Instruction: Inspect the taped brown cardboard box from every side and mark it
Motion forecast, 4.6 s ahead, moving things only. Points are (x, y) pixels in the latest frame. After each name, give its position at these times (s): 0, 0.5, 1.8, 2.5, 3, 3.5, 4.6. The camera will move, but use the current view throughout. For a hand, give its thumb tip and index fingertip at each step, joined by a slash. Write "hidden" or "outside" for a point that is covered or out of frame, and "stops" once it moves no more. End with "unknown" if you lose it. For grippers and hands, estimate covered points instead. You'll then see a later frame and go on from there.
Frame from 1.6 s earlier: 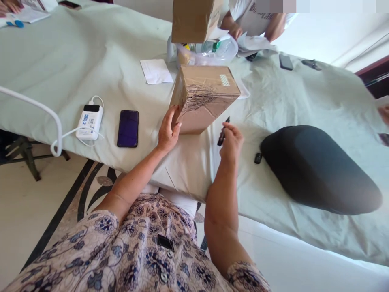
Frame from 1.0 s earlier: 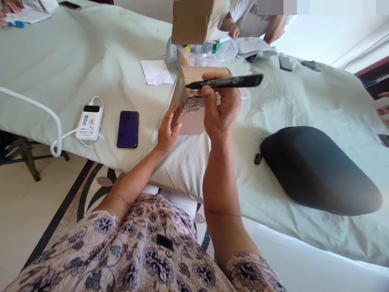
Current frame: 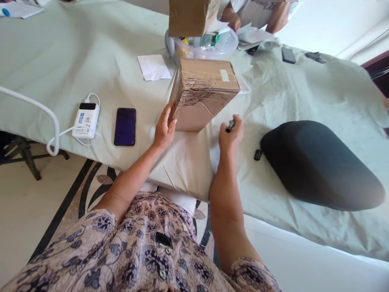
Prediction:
black marker pen: (231, 125) (220, 128) (224, 127) stops
smartphone with purple screen: (125, 127) (125, 127) (140, 126) (190, 102) (159, 99) hidden (129, 125)
left hand: (176, 120)/(173, 102) (142, 114)/(141, 109) (129, 124)/(128, 123) (175, 95)/(170, 104) (142, 96)/(137, 103) unknown
right hand: (224, 124)/(231, 115) (203, 131)/(215, 122) (249, 121)/(240, 118) (207, 146)/(189, 126) (217, 126)/(204, 118) (216, 124)/(215, 121) (208, 129)/(213, 115)

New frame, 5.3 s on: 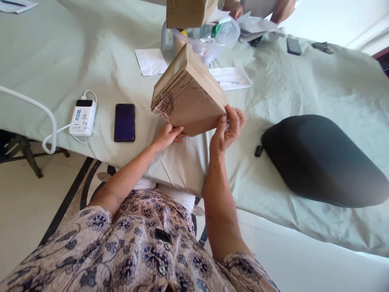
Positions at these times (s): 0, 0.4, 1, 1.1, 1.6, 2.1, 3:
taped brown cardboard box with scribbled corner: (190, 93) (184, 102) (187, 104) (188, 104) (187, 104) (183, 97) (180, 88)
left hand: (186, 124)/(181, 127) (183, 117)/(180, 123) (177, 117)/(167, 95) (178, 122)/(167, 98) (173, 114)/(168, 95) (173, 110)/(165, 91) (195, 123)/(187, 99)
right hand: (225, 116)/(222, 105) (207, 118)/(203, 111) (199, 124)/(207, 118) (193, 125)/(208, 121) (215, 122)/(213, 113) (200, 124)/(202, 112) unknown

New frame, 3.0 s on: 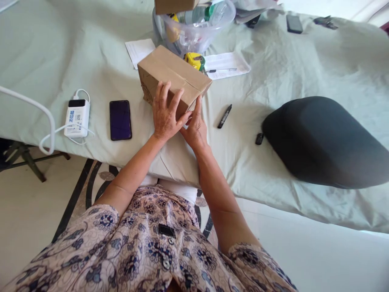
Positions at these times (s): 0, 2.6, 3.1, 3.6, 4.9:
taped brown cardboard box with scribbled corner: (174, 79) (179, 81) (182, 77) (184, 74) (190, 90)

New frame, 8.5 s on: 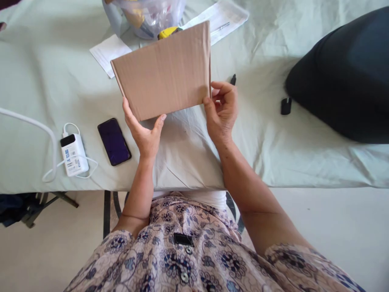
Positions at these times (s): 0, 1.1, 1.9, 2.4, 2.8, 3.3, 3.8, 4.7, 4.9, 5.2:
taped brown cardboard box with scribbled corner: (164, 73) (160, 89) (168, 83) (169, 84) (171, 86) (164, 78) (175, 72) (160, 72) (161, 72) (164, 74)
left hand: (165, 116)/(124, 95) (170, 119)/(155, 97) (180, 127)/(164, 105) (170, 126)/(160, 103) (159, 123)/(151, 100) (128, 120)/(126, 101) (151, 116)/(148, 103) (147, 115)/(132, 100) (165, 117)/(129, 100) (177, 119)/(128, 99)
right hand: (204, 99)/(207, 85) (180, 118)/(178, 114) (187, 112)/(186, 102) (215, 90)/(213, 84) (212, 93)/(203, 92) (202, 102)/(199, 90) (187, 117)/(193, 86) (172, 126)/(175, 98) (173, 125)/(174, 107) (177, 120)/(175, 107)

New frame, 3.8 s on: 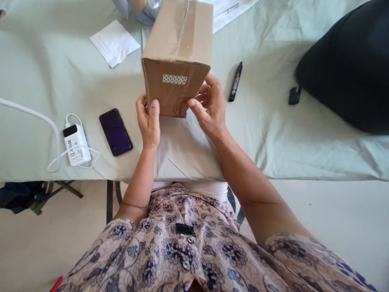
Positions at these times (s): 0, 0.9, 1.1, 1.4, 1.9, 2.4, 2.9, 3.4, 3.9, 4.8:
taped brown cardboard box with scribbled corner: (177, 57) (163, 58) (163, 57) (166, 60) (178, 61) (177, 65) (178, 64) (198, 69) (194, 82) (172, 68)
left hand: (153, 104)/(149, 92) (148, 103)/(133, 89) (166, 105)/(130, 88) (179, 109)/(129, 87) (191, 114)/(137, 91) (195, 119)/(137, 91) (192, 116)/(140, 91) (189, 124)/(161, 91) (163, 123)/(140, 88) (131, 105)/(130, 88)
right hand: (189, 105)/(196, 72) (174, 115)/(178, 86) (175, 114)/(176, 96) (179, 109)/(178, 96) (180, 113)/(186, 81) (189, 113)/(185, 88) (196, 110)/(189, 87) unknown

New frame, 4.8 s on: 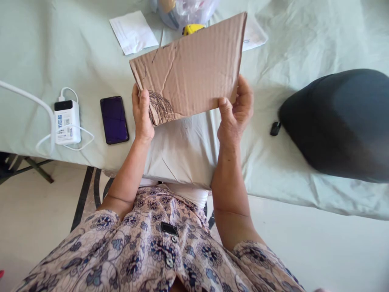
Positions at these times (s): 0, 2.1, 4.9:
taped brown cardboard box with scribbled corner: (190, 71) (211, 57) (208, 77)
left hand: (142, 94)/(143, 77) (155, 91)/(170, 97) (165, 102)/(158, 90)
right hand: (222, 102)/(234, 75) (248, 96)/(247, 73) (249, 91)/(233, 91)

